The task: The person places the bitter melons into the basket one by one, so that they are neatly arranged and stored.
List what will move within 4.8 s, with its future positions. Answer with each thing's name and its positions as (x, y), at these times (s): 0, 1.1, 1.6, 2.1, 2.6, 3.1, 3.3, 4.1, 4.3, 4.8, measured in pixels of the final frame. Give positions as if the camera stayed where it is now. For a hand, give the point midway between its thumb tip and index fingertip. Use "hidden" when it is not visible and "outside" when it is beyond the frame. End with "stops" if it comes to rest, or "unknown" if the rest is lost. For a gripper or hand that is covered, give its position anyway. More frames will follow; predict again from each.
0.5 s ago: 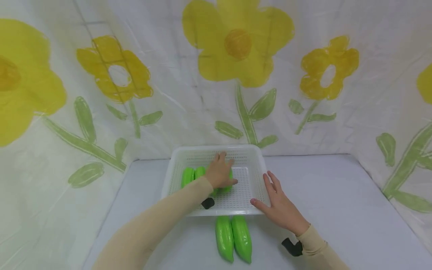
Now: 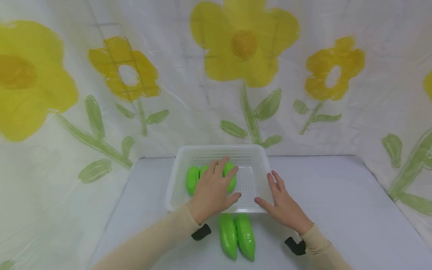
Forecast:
green bitter melon: (228, 236) (228, 236) (230, 236) (229, 235) (238, 248) (234, 200) (233, 180) (243, 163) (244, 162) (245, 168)
left hand: (236, 181) (235, 241) (236, 243) (235, 243) (247, 255) (241, 206) (239, 186) (247, 167) (248, 165) (248, 175)

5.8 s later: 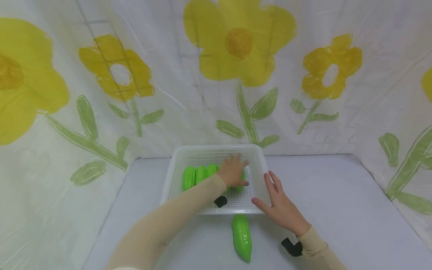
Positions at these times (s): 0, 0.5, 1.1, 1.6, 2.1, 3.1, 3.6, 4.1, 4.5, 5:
green bitter melon: (242, 238) (242, 238) (242, 238) (244, 237) (244, 243) (234, 208) (237, 177) (253, 170) (252, 174) (250, 179)
left hand: (246, 172) (246, 191) (241, 234) (244, 226) (245, 236) (237, 201) (237, 170) (252, 165) (252, 166) (251, 172)

